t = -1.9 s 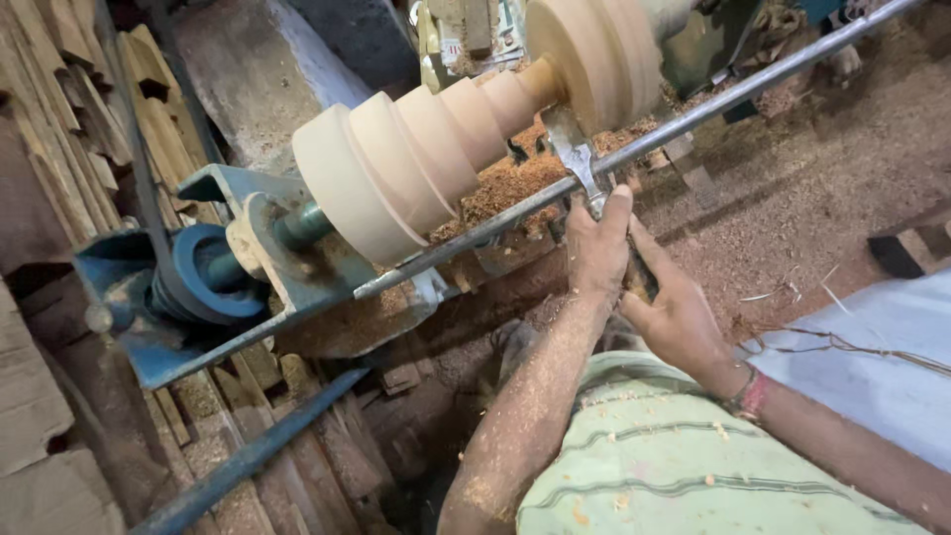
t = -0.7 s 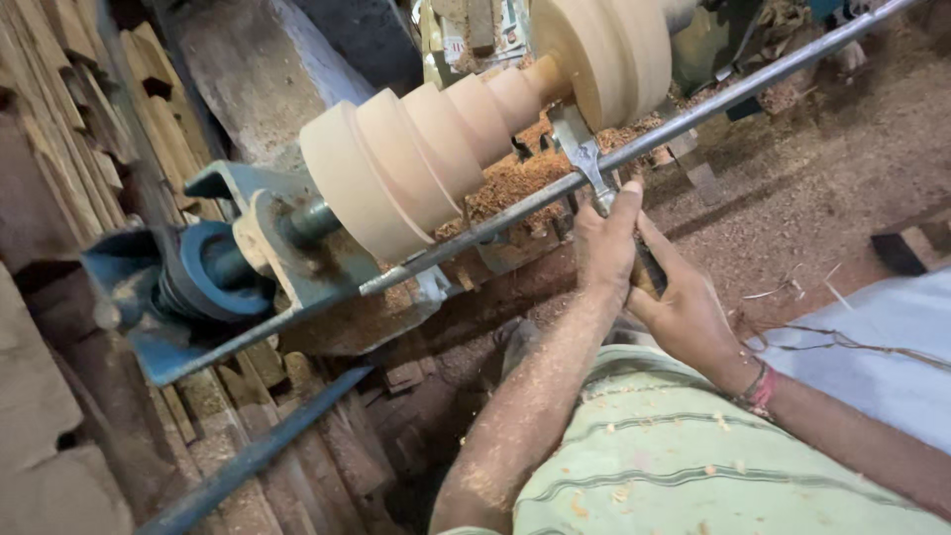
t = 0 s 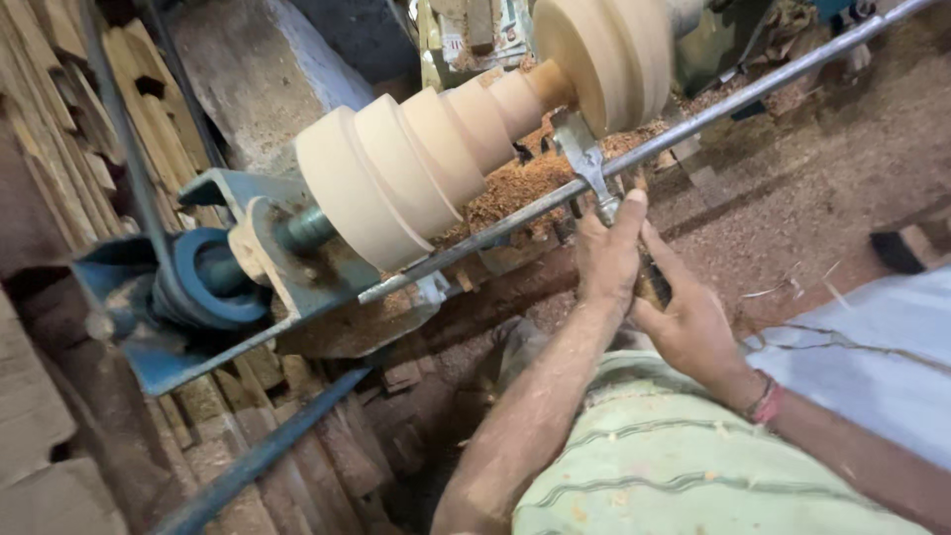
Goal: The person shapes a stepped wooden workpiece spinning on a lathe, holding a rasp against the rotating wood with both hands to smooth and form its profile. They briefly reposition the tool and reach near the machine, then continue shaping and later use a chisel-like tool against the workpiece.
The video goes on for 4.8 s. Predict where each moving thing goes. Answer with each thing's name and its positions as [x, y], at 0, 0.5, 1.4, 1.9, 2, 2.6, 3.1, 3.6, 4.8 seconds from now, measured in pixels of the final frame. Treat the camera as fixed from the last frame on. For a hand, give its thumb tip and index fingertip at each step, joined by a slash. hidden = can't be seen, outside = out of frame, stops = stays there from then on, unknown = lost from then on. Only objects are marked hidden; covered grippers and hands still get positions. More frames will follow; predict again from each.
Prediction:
narrow chisel with dark handle: [612, 211] [614, 210] [666, 273] [689, 204] [665, 173] [629, 150] [633, 158] stops
wide flat chisel with blue-banded handle: hidden hidden hidden hidden hidden hidden hidden [572, 200] [622, 282]
left hand: [637, 201]/[641, 195] [637, 190]/[631, 186] [684, 275]/[676, 283] [562, 264]/[556, 267] [553, 256]/[549, 261] [534, 238]/[536, 243] [535, 238]/[534, 234] [535, 249]/[535, 243] [546, 292]/[533, 289]
right hand: [633, 301]/[650, 226] [631, 295]/[646, 221] [695, 357]/[706, 285] [693, 271]/[715, 208] [680, 247]/[700, 193] [620, 181]/[629, 155] [615, 214]/[634, 185] [551, 247]/[542, 198] [647, 354]/[660, 317]

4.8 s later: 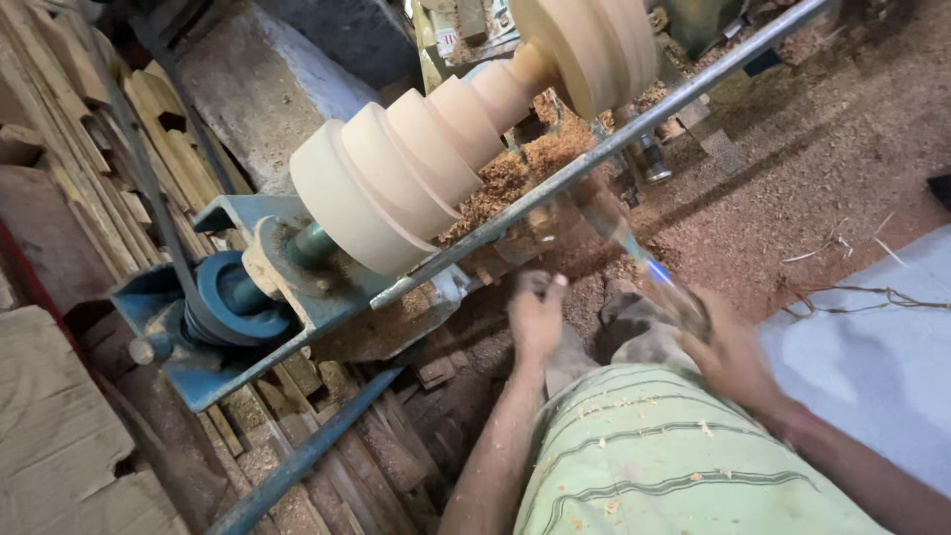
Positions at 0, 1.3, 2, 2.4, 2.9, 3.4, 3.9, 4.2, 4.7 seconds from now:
wide flat chisel with blue-banded handle: [642, 260] [620, 216] [618, 220] [621, 217] [628, 230] [619, 252] [612, 248] stops
left hand: [565, 278]/[551, 276] [604, 179]/[623, 191] [601, 181]/[620, 191] [602, 176]/[620, 188] [613, 196]/[623, 198] [613, 218]/[609, 216] stops
right hand: [674, 332]/[685, 292] [641, 307]/[653, 244] [636, 311]/[649, 247] [640, 312]/[652, 242] [647, 332]/[657, 255] [634, 349]/[651, 278] [610, 349]/[636, 278] stops

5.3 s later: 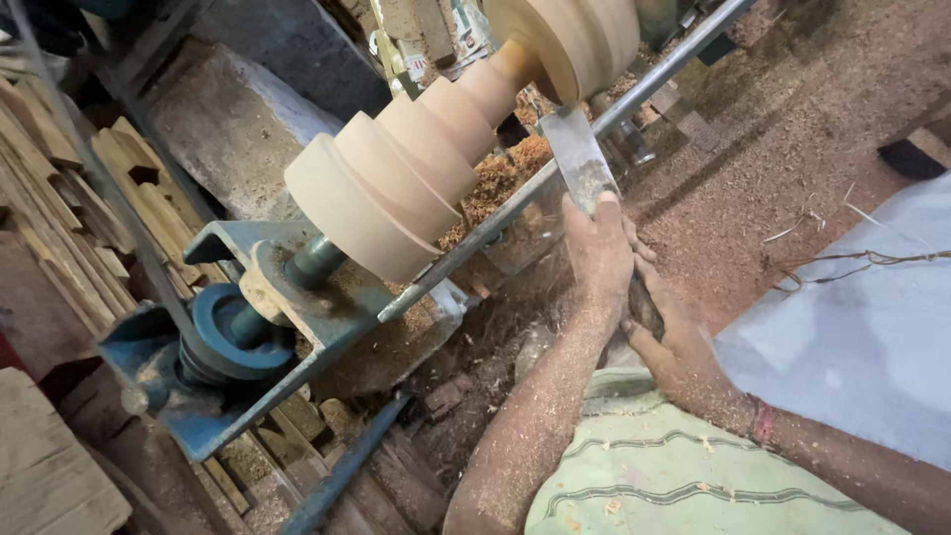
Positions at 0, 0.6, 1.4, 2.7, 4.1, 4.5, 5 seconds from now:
wide flat chisel with blue-banded handle: [612, 229] [612, 226] [615, 223] [625, 216] [632, 218] [626, 220] [621, 218]
left hand: [608, 197]/[602, 195] [610, 190]/[602, 190] [613, 186]/[604, 187] [618, 186]/[611, 181] stops
right hand: [627, 330]/[641, 263] [637, 328]/[641, 252] [641, 324]/[645, 245] [650, 318]/[655, 248] [673, 308]/[673, 239] [664, 308]/[662, 237] [645, 311]/[655, 240]

